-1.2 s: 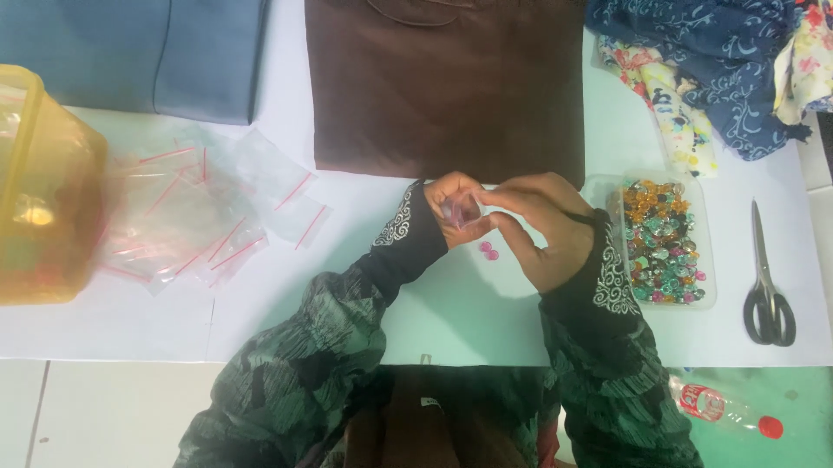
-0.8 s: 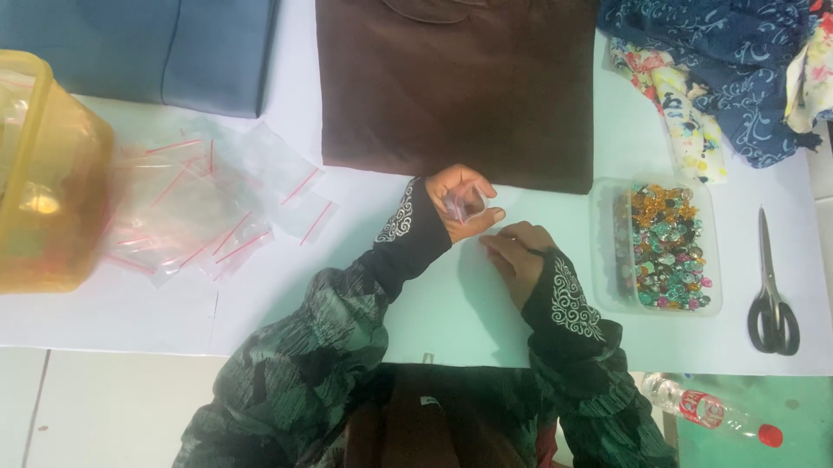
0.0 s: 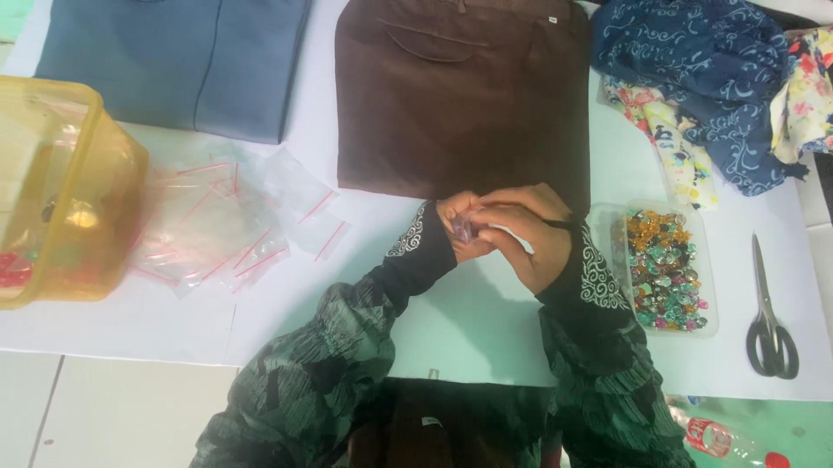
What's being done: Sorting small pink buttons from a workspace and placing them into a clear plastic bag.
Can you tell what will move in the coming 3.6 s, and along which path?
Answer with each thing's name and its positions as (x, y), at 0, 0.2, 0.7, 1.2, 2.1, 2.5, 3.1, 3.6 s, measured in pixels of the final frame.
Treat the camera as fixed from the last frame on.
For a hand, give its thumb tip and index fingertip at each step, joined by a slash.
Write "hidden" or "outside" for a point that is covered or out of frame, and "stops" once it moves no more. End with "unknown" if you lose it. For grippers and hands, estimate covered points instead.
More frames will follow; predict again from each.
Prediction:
small clear zip bag with pink buttons: (465, 229) (465, 238) (486, 206) (493, 195) (474, 209) (485, 203) (477, 204) (421, 197)
left hand: (497, 238)/(491, 223) (500, 255)/(503, 239) (497, 243)/(502, 212) (491, 233)/(494, 215) (470, 197)/(471, 191) (485, 219)/(478, 206) (469, 204)/(470, 199) (407, 193)/(416, 186)
right hand: (483, 233)/(474, 219) (471, 245)/(478, 231) (501, 192)/(510, 179) (512, 180)/(515, 166) (484, 199)/(484, 201) (495, 184)/(492, 188) (484, 193)/(481, 184) (435, 171)/(447, 167)

